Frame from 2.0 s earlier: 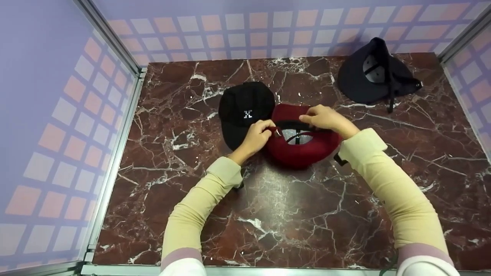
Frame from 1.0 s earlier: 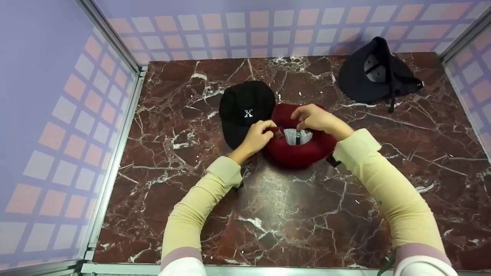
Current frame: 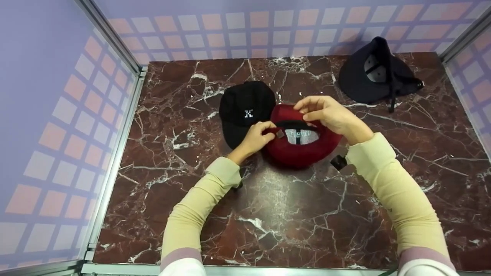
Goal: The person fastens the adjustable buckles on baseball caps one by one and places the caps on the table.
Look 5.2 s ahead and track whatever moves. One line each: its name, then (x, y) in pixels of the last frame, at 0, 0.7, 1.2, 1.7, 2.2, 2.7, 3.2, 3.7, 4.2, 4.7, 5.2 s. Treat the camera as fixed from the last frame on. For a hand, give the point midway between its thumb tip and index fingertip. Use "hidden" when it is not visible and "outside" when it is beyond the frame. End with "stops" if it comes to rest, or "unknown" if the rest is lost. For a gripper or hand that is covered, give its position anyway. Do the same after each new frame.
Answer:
right hand: (296, 112) (294, 121) (298, 122) (297, 125) (295, 125) (293, 130) (287, 135) (286, 136) (285, 134) (293, 135) (289, 137)

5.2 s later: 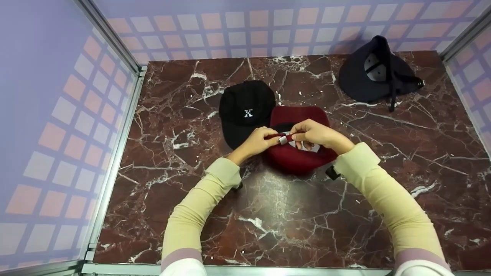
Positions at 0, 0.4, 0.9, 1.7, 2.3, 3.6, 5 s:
right hand: (289, 137) (294, 132) (290, 134) (296, 134) (289, 137) (290, 138) (299, 140)

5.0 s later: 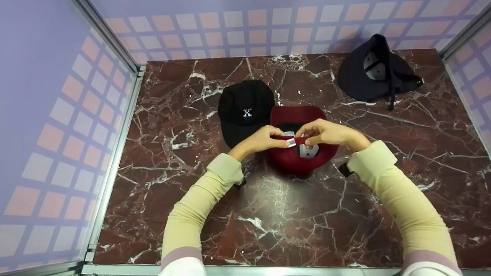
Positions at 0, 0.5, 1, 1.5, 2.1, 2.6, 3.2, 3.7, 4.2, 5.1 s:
red Colorado baseball cap: (302, 140) (300, 140) (299, 140) (300, 140) (303, 142) (307, 127) (300, 136) (299, 144) (301, 148) (301, 148)
left hand: (282, 142) (281, 141) (265, 131) (265, 135) (267, 131) (268, 119) (266, 117) (269, 120) (270, 122) (270, 125)
right hand: (298, 140) (301, 136) (323, 131) (327, 135) (329, 134) (339, 122) (327, 111) (325, 116) (325, 119) (304, 108)

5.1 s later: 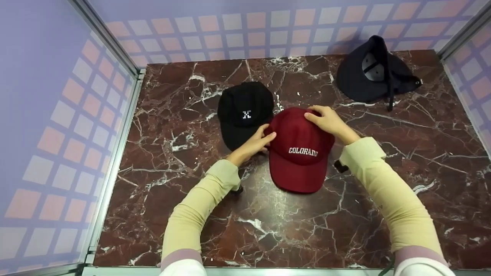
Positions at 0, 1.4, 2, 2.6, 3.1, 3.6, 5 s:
red Colorado baseball cap: (300, 150) (298, 159) (299, 166) (298, 169) (299, 170) (299, 171) (300, 156)
left hand: (270, 126) (276, 123) (277, 130) (273, 129) (274, 134) (269, 138) (266, 132)
right hand: (303, 109) (303, 121) (302, 126) (312, 128) (323, 138) (330, 153) (323, 131)

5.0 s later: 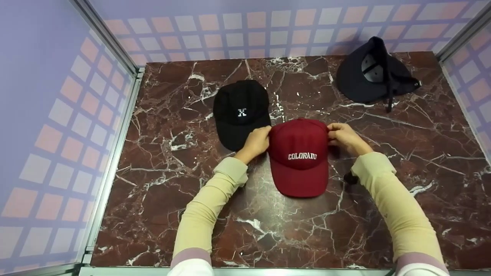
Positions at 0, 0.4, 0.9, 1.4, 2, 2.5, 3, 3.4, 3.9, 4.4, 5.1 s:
red Colorado baseball cap: (299, 156) (291, 151) (286, 148) (279, 145) (280, 145) (283, 143) (284, 133) (281, 128) (278, 125) (278, 126) hidden
black baseball cap with white X logo: (242, 113) (234, 111) (229, 109) (221, 107) stops
left hand: (265, 132) (257, 128) (253, 124) (246, 120) (249, 124) (262, 128) (261, 123) (260, 121) (255, 120) (255, 121) unknown
right hand: (322, 131) (314, 125) (312, 123) (308, 121) (313, 126) (312, 129) (310, 124) (305, 121) (301, 120) (304, 120) (337, 102)

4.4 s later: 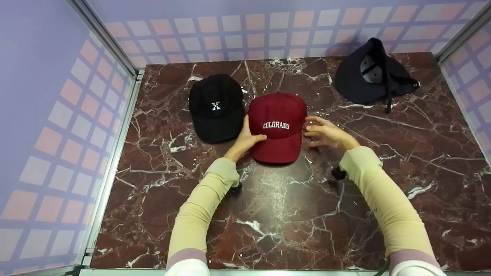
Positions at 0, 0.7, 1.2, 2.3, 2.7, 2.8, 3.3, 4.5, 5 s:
right hand: (303, 121) (336, 103) (360, 102) (367, 101) (367, 101) (366, 101) (362, 99) (366, 103) (365, 108)

